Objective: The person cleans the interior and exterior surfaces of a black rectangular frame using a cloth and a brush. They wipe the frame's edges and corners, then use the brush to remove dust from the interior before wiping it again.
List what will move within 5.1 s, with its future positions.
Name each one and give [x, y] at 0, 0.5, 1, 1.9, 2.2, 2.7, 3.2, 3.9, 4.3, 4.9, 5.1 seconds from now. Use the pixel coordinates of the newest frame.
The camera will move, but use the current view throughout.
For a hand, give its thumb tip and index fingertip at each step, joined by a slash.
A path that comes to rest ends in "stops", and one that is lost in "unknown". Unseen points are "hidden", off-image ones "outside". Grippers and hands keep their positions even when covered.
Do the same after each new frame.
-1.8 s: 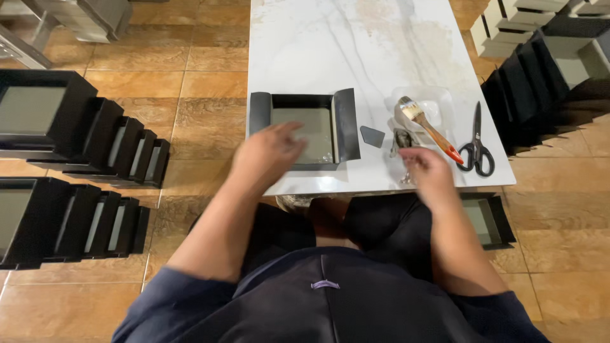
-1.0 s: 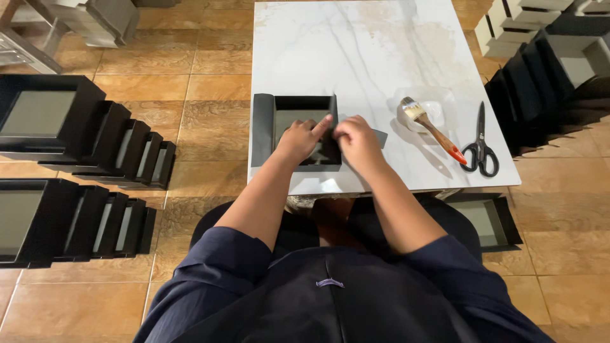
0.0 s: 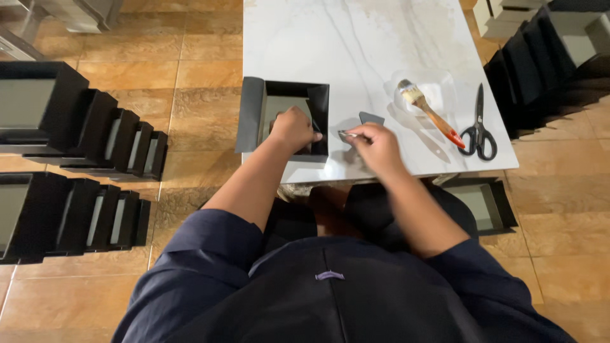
small crumpled gray cloth: [349, 139] [324, 92] [329, 159] [329, 157] [328, 94] [329, 156] [329, 119] [329, 95] [332, 158] [328, 95] [331, 151]
left hand: [320, 137]/[300, 138] [320, 138]/[300, 138] [325, 138]/[300, 135] [323, 139]/[305, 140] [319, 137]/[308, 139] [321, 137]/[308, 140] [323, 138]/[306, 137] [318, 139]/[303, 135] [306, 145]/[308, 118] stops
right hand: [346, 142]/[345, 137] [328, 92]/[325, 91] [331, 156]/[327, 157] [329, 153]/[325, 153] [326, 90]/[324, 88] [329, 151]/[329, 155] [327, 113]/[324, 112] [328, 93]/[325, 93] [332, 149]/[332, 153] [327, 94]/[324, 93] [334, 155]/[330, 154]

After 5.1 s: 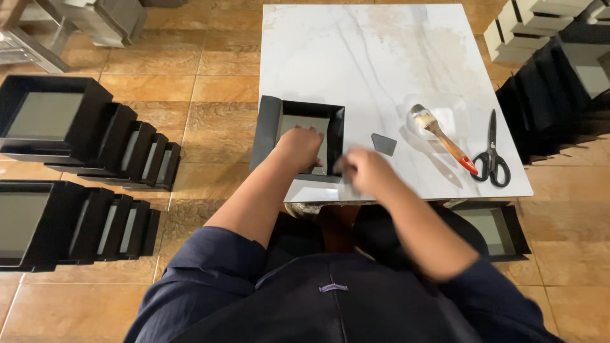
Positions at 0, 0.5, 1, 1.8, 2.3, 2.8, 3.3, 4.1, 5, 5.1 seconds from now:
small crumpled gray cloth: [344, 171] [346, 114] [349, 120] [345, 178] [349, 187] [309, 172] [352, 174] [318, 176] [342, 135] [347, 168]
left hand: [319, 163]/[319, 137] [320, 162]/[319, 137] [320, 165]/[319, 139] [321, 165]/[319, 139] [318, 162]/[316, 139] [314, 157]/[307, 144] [312, 162]/[311, 142] [312, 150]/[319, 137] [316, 168]/[311, 135] [315, 169]/[317, 139]
right hand: [347, 176]/[343, 174] [340, 107]/[339, 102] [349, 107]/[348, 103] [341, 175]/[338, 175] [342, 177]/[336, 175] [310, 173]/[307, 176] [356, 177]/[356, 182] [319, 173]/[322, 178] [345, 128]/[340, 131] [348, 167]/[343, 168]

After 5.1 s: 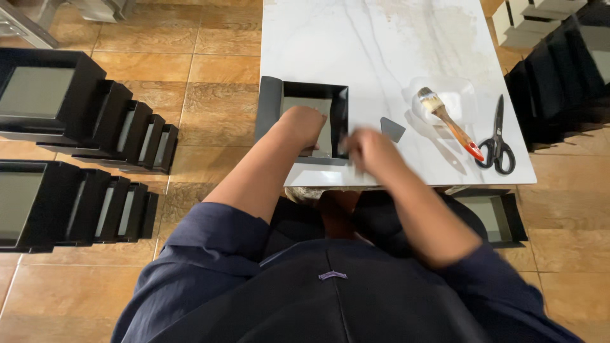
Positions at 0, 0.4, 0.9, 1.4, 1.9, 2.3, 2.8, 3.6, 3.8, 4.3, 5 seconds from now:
small crumpled gray cloth: [351, 152] [346, 102] [351, 165] [349, 101] [351, 146] [356, 99] [355, 102] [345, 99] [346, 103] [345, 109] [380, 156]
left hand: [318, 153]/[319, 122] [317, 153]/[317, 132] [314, 156]/[316, 130] [315, 158]/[313, 144] [311, 152]/[313, 135] [314, 154]/[311, 138] [316, 154]/[312, 140] [318, 152]/[313, 135] [318, 154]/[314, 133] [316, 152]/[314, 135] [343, 153]/[336, 124]
right hand: [351, 152]/[346, 153] [351, 106]/[349, 111] [350, 162]/[345, 168] [346, 104]/[343, 103] [351, 146]/[351, 144] [356, 83]/[355, 80] [357, 94]/[350, 94] [350, 99]/[349, 104] [349, 104]/[345, 111] [347, 108]/[347, 114] [382, 140]/[379, 130]

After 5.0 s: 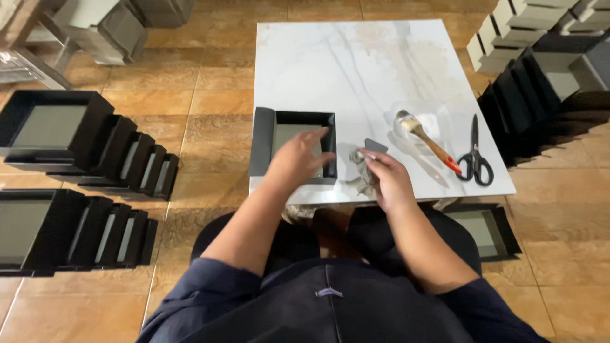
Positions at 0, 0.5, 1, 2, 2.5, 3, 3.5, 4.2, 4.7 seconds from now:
black rectangular box with paper flaps: [299, 145] [299, 145] [298, 147] [317, 124] stops
small crumpled gray cloth: [365, 171] [348, 177] [376, 179] [330, 155] [335, 143] [337, 140] [333, 135] [304, 171] [303, 170]
left hand: [331, 170]/[323, 145] [329, 176]/[330, 173] [281, 171]/[257, 156] [303, 159]/[284, 138] [303, 162]/[282, 140] [303, 161]/[284, 140] [303, 160]/[284, 138] [298, 161]/[287, 141] [296, 122]/[311, 116]
right hand: [366, 157]/[363, 148] [372, 170]/[378, 167] [379, 173]/[382, 173] [331, 162]/[326, 161] [342, 153]/[340, 149] [345, 152]/[343, 149] [341, 147]/[341, 146] [305, 177]/[301, 182] [305, 177]/[300, 183]

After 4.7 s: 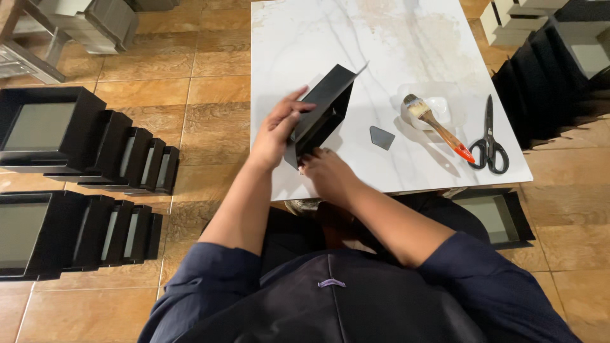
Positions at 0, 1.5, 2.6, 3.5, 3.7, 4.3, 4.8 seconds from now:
small crumpled gray cloth: [307, 162] [308, 151] [319, 138] [335, 125] [349, 134] [308, 151] [306, 149]
left hand: [296, 114]/[312, 106] [279, 104]/[307, 114] stops
right hand: [308, 170]/[303, 176] [305, 169]/[307, 168] [303, 156]/[311, 137] [337, 134]/[340, 124] [347, 140]/[352, 134] [300, 166]/[297, 165] [303, 160]/[297, 167]

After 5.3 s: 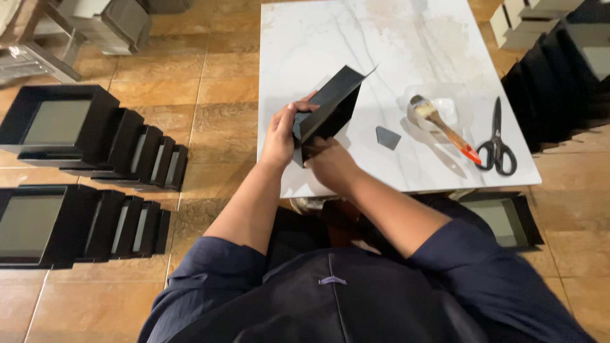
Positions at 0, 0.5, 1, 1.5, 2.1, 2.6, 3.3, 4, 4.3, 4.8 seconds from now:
small crumpled gray cloth: [313, 148] [315, 151] [309, 150] [311, 152] [340, 125] [344, 122] [318, 157] [315, 152] [319, 153] [340, 120]
right hand: [309, 161]/[309, 169] [305, 166]/[300, 163] [298, 160]/[300, 155] [308, 163]/[304, 166] [332, 134]/[334, 132] [336, 132]/[343, 121] [317, 172]/[313, 170] [317, 163]/[306, 166] [309, 173]/[309, 172] [338, 131]/[341, 123]

